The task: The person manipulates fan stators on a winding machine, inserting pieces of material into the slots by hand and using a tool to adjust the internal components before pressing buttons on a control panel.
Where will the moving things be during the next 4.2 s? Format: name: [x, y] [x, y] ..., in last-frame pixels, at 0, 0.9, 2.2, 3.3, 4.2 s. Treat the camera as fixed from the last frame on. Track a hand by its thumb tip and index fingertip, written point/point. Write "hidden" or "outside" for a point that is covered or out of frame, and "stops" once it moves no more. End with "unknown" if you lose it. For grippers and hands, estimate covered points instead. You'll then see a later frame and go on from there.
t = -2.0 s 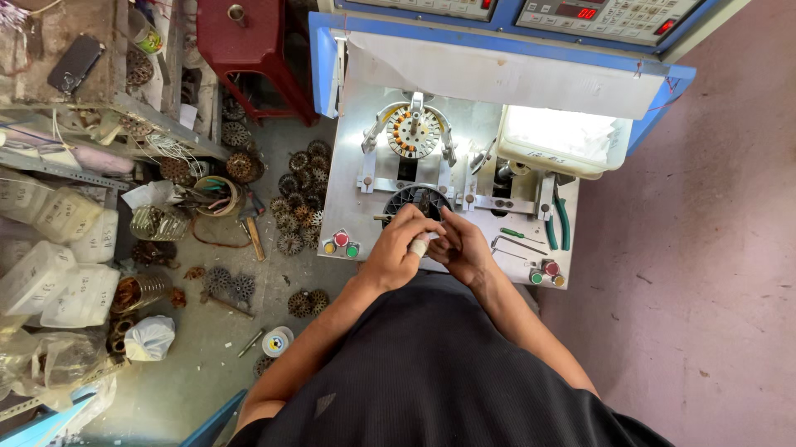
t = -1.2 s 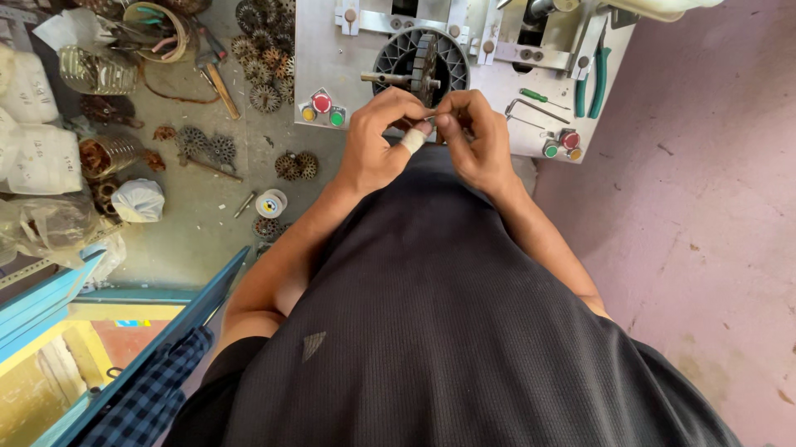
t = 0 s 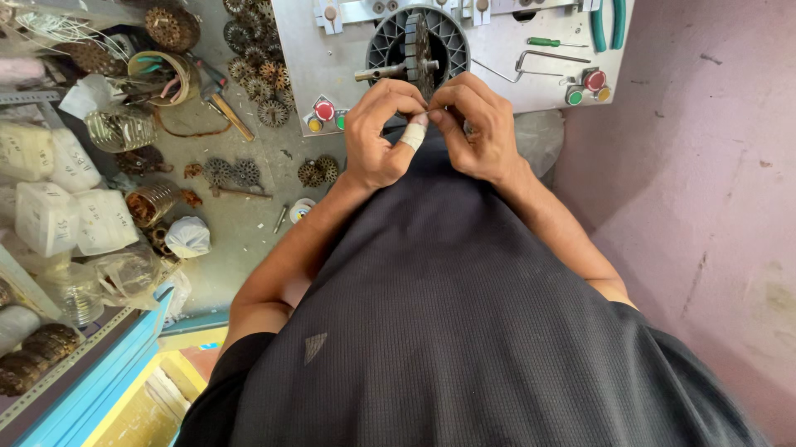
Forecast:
rusty slotted stator with shaft: [417, 56] [414, 57] [423, 64] [424, 68] [425, 71]
small white insulation piece: [427, 113] [419, 63] [430, 68] hidden hidden
left hand: [418, 116]/[416, 111] [401, 75]/[406, 68] [416, 74]/[414, 71] [407, 78]/[409, 64] [404, 2]/outside
right hand: [433, 109]/[435, 103] [431, 62]/[429, 54] [443, 71]/[440, 62] outside outside

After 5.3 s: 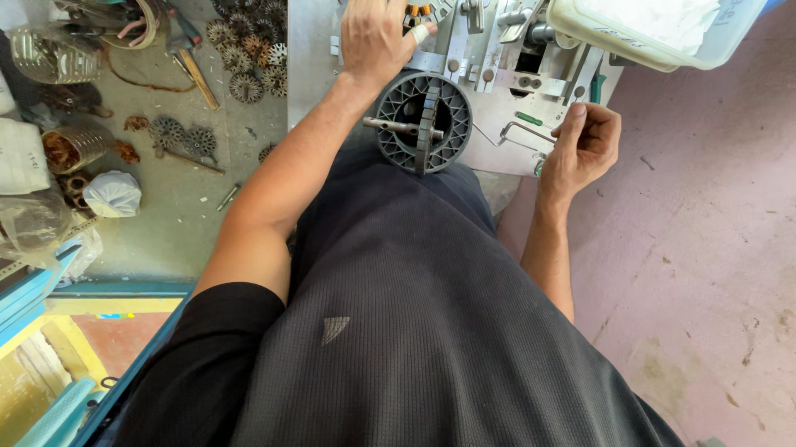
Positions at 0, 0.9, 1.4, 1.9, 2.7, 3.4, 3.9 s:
rusty slotted stator with shaft: [428, 128] [428, 128] [431, 124] [356, 191] [261, 215] [253, 138] [215, 149]
right hand: [581, 105]/[574, 115] [483, 126]/[494, 110] [420, 166]/[440, 120] [395, 196]/[380, 148] [276, 211]/[276, 211] [250, 136]/[254, 134] [246, 168]/[249, 158]

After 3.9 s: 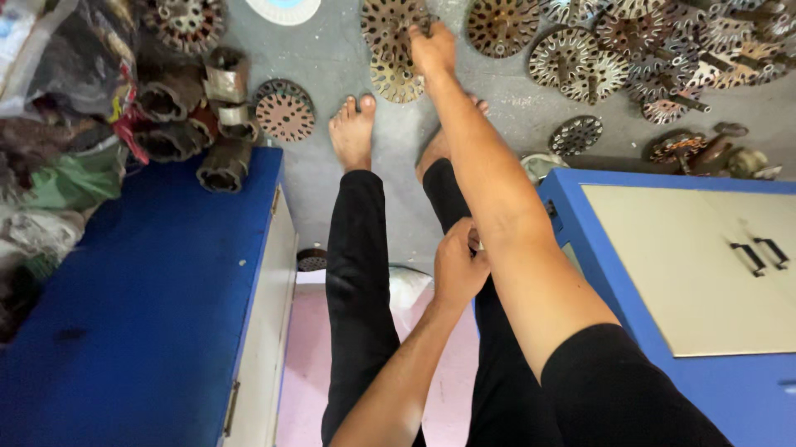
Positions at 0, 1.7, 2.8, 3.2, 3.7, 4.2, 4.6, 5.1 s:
rusty slotted stator with blue rim: [396, 27] [485, 215] outside outside outside outside outside outside
right hand: outside [492, 201]/[489, 219] outside outside outside outside outside outside

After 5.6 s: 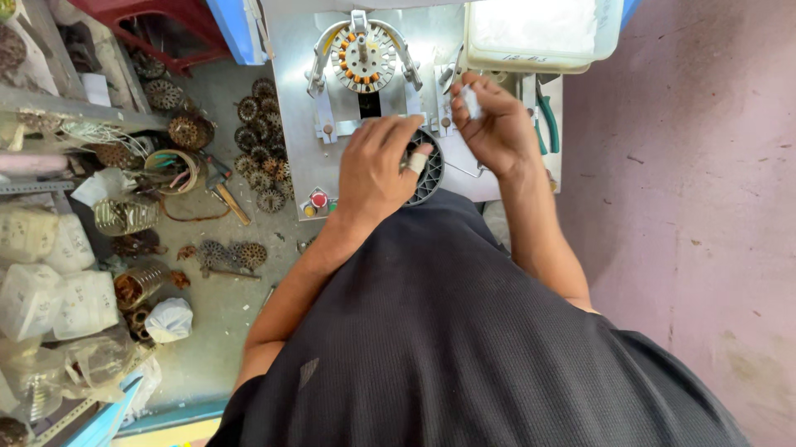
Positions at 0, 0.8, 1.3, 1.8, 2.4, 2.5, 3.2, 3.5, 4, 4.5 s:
bunch of white insulation pieces: [470, 102] [424, 158] [425, 165] [435, 154] [445, 142] [459, 147] [454, 136] [427, 142] [438, 157] hidden
small white insulation piece: hidden hidden hidden [378, 143] [387, 149] [389, 147] [390, 142] [394, 146] [397, 146] [391, 144]
left hand: [426, 150]/[420, 122] [419, 157]/[423, 145] [418, 171]/[425, 160] [369, 133]/[363, 119] [382, 155]/[385, 140] [385, 155]/[386, 140] [379, 142]/[386, 136] [383, 143]/[389, 139] [388, 144]/[392, 140] [382, 143]/[384, 140]
right hand: [480, 85]/[470, 78] [419, 118]/[416, 139] [409, 122]/[398, 146] [434, 111]/[458, 155] [452, 97]/[450, 129] [455, 91]/[462, 131] [464, 88]/[467, 124] [428, 101]/[423, 131] [431, 98]/[444, 138] [396, 149]/[398, 139]

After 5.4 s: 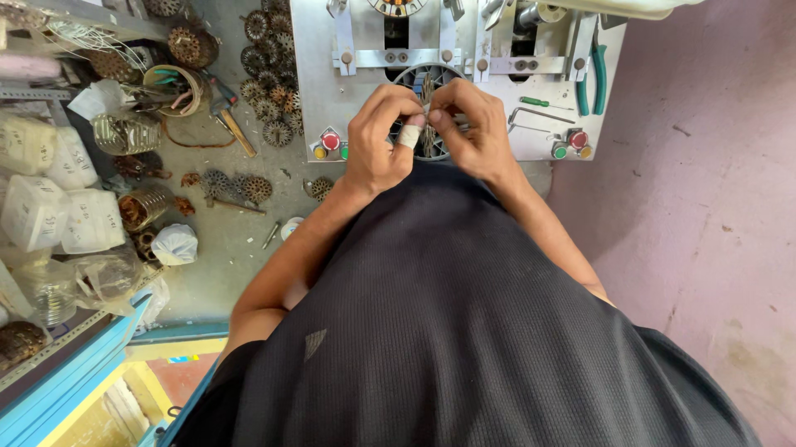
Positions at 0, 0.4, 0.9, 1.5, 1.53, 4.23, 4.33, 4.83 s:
bunch of white insulation pieces: hidden hidden hidden hidden hidden [478, 101] [473, 103] [464, 147]
right hand: [434, 111]/[439, 106] [439, 119]/[439, 100] [434, 110]/[434, 102] [435, 112]/[439, 103] [435, 112]/[438, 105] [475, 98]/[478, 99] [471, 104]/[474, 104] [464, 149]/[461, 144]

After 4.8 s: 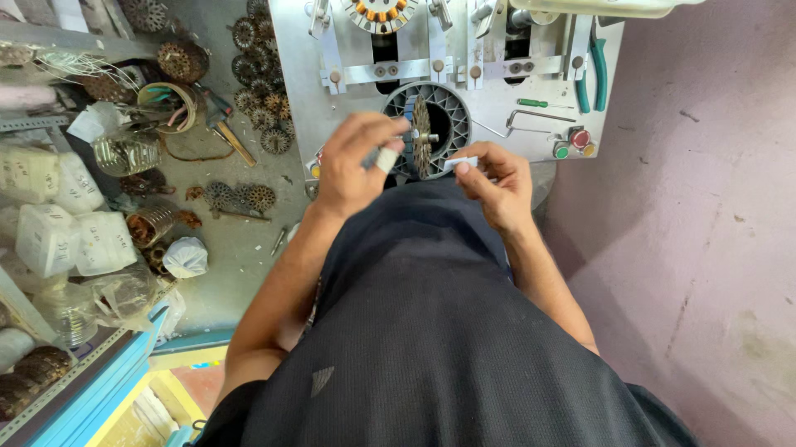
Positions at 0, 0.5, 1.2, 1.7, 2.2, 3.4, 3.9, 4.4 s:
small white insulation piece: hidden hidden [423, 145] [437, 153] [425, 170] [427, 131] [427, 132] hidden
left hand: [398, 144]/[401, 125] [430, 173]/[446, 160] [409, 145]/[420, 136] [423, 156]/[421, 149] [414, 175]/[413, 169] [425, 163]/[426, 108] [408, 136]/[409, 126] [435, 151]/[437, 130]
right hand: [461, 165]/[458, 160] [470, 156]/[457, 156] [463, 115]/[482, 153] [449, 151]/[451, 145] [431, 162]/[439, 156] [434, 130]/[430, 123] [436, 131]/[435, 124] [481, 117]/[445, 103]

